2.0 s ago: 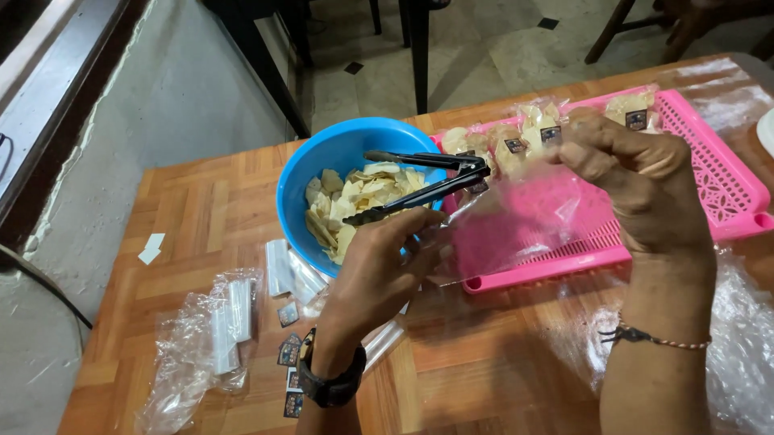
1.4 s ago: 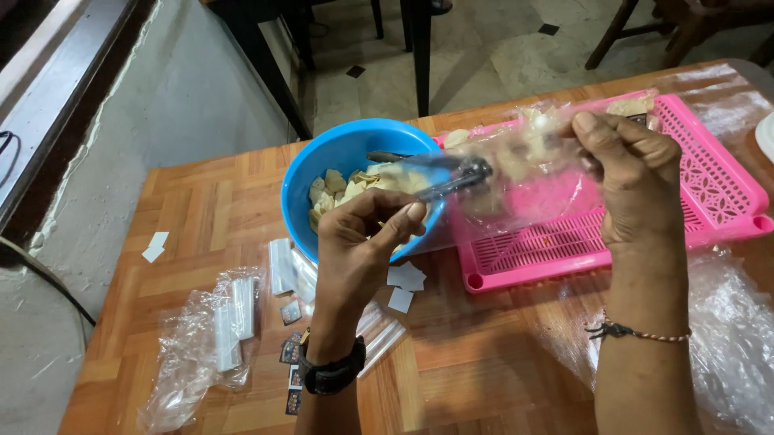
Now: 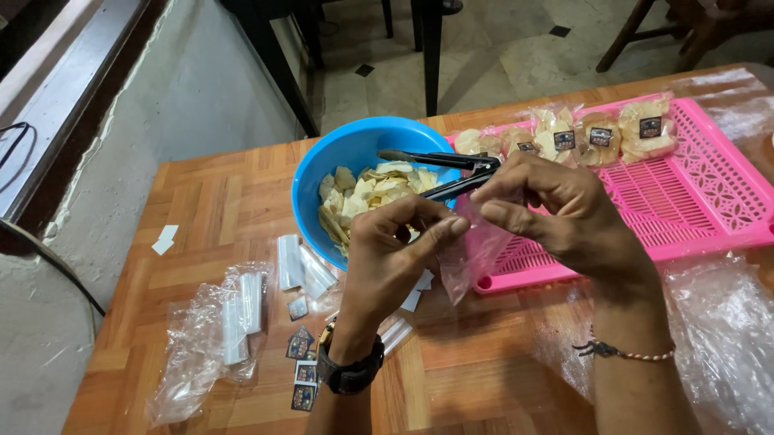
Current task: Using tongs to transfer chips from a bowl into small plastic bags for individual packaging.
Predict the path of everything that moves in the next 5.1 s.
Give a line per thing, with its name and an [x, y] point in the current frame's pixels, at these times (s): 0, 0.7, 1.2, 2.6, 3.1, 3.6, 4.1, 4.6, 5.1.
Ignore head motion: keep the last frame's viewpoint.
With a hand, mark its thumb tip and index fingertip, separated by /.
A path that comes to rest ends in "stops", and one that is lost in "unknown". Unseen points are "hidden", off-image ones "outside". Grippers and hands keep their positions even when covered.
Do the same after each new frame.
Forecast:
small clear plastic bag: [474, 248] [452, 250] [449, 256] [444, 271] [401, 286] [421, 258] [446, 233] [453, 243] [476, 246]
left hand: [463, 226]/[454, 228] [476, 239]/[432, 248] [466, 225]/[434, 239] [446, 237]/[440, 241] [429, 239]/[432, 237] [443, 220]/[451, 195] [442, 252]/[444, 218] [449, 245]/[439, 255] [482, 252]/[468, 241]
right hand: [486, 217]/[479, 208] [472, 256]/[469, 243] [477, 266]/[476, 248] [475, 255]/[475, 259] [435, 292]/[431, 289] [429, 265]/[434, 275] [459, 229]/[461, 249] [476, 240]/[467, 247] [506, 245]/[493, 239]

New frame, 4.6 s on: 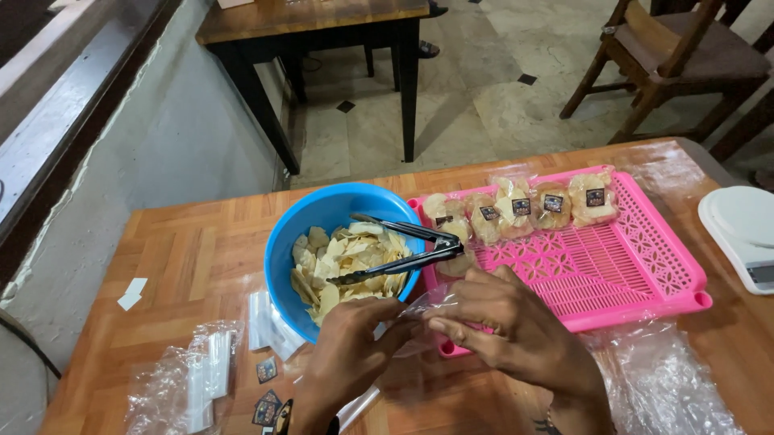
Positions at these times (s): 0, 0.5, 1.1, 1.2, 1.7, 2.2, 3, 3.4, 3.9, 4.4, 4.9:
small clear plastic bag: [417, 324] [438, 331] [449, 325] [447, 328] [459, 320] [455, 325] [459, 305] [461, 312] [465, 314] [454, 305] [459, 300]
left hand: [415, 323]/[406, 332] [444, 334]/[431, 323] [431, 332]/[412, 342] [436, 335]/[401, 344] [434, 330]/[430, 329] [426, 334]/[422, 336] [441, 332]/[432, 339] [442, 331]/[432, 331] [438, 323]/[429, 329] [449, 322]/[427, 331] [446, 322]/[427, 323]
right hand: [436, 329]/[429, 330] [463, 335]/[453, 325] [483, 321]/[475, 318] [486, 318]/[481, 318] [507, 306]/[483, 283] [523, 308]/[506, 277] [472, 345]/[469, 343] [487, 342]/[491, 338] [507, 315]/[495, 301] [470, 295]/[471, 288] [473, 312]/[469, 297]

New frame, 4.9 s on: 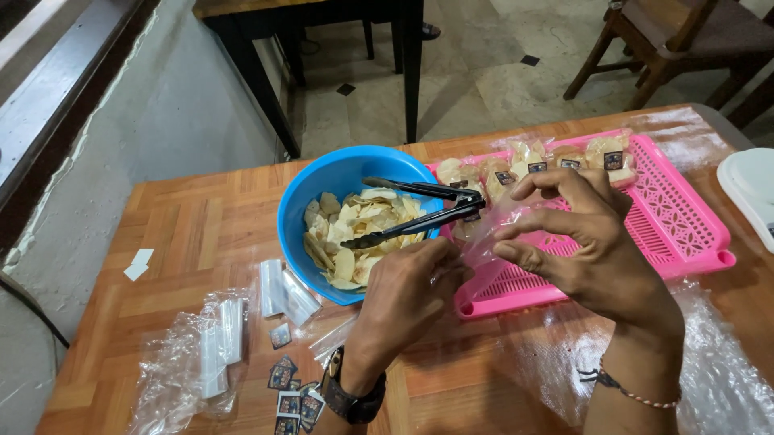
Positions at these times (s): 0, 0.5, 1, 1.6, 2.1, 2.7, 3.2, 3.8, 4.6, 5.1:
small clear plastic bag: [484, 248] [486, 252] [498, 269] [509, 276] [493, 303] [485, 307] [481, 314] [471, 305] [323, 253] [372, 254]
left hand: [468, 274]/[448, 275] [471, 276]/[449, 277] [455, 296]/[456, 308] [470, 314]/[460, 292] [502, 355]/[502, 242] [503, 360]/[532, 267] [508, 366]/[541, 301] [501, 337]/[519, 277] [356, 284]/[360, 208] [395, 285]/[403, 222]
right hand: [500, 256]/[496, 242] [514, 266]/[509, 262] [533, 266]/[532, 264] [555, 289]/[542, 273] [525, 329]/[489, 312] [514, 337]/[486, 321] [525, 337]/[499, 328] [510, 333]/[513, 314] [421, 241]/[429, 185] [412, 229]/[419, 171]

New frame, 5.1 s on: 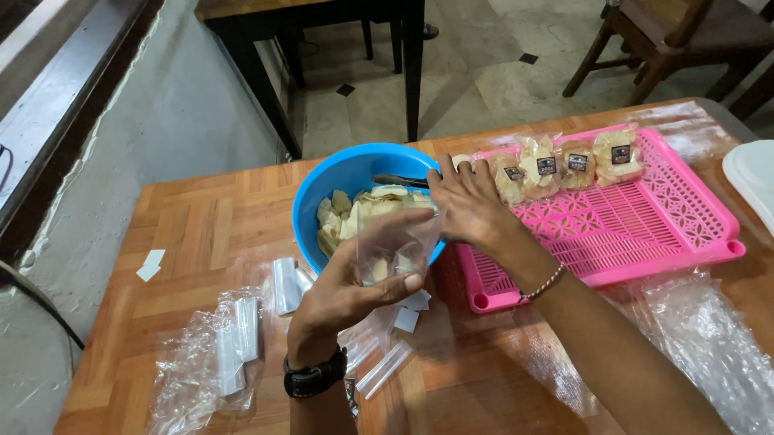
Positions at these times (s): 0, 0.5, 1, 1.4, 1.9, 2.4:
small clear plastic bag: [397, 248] [401, 250] [353, 234] [349, 232] [376, 233] [403, 243]
black metal tongs: [433, 199] [438, 202] [429, 194] [435, 191] [443, 184] [445, 189]
left hand: [421, 278]/[426, 217] [426, 277]/[433, 217] [390, 256]/[392, 199] [384, 255]/[386, 199] [406, 257]/[411, 205] [429, 254]/[430, 203]
right hand: [424, 226]/[430, 168] [427, 239]/[440, 182] [447, 222]/[461, 176] [466, 215]/[463, 153] [434, 200]/[443, 162] [449, 201]/[455, 179]

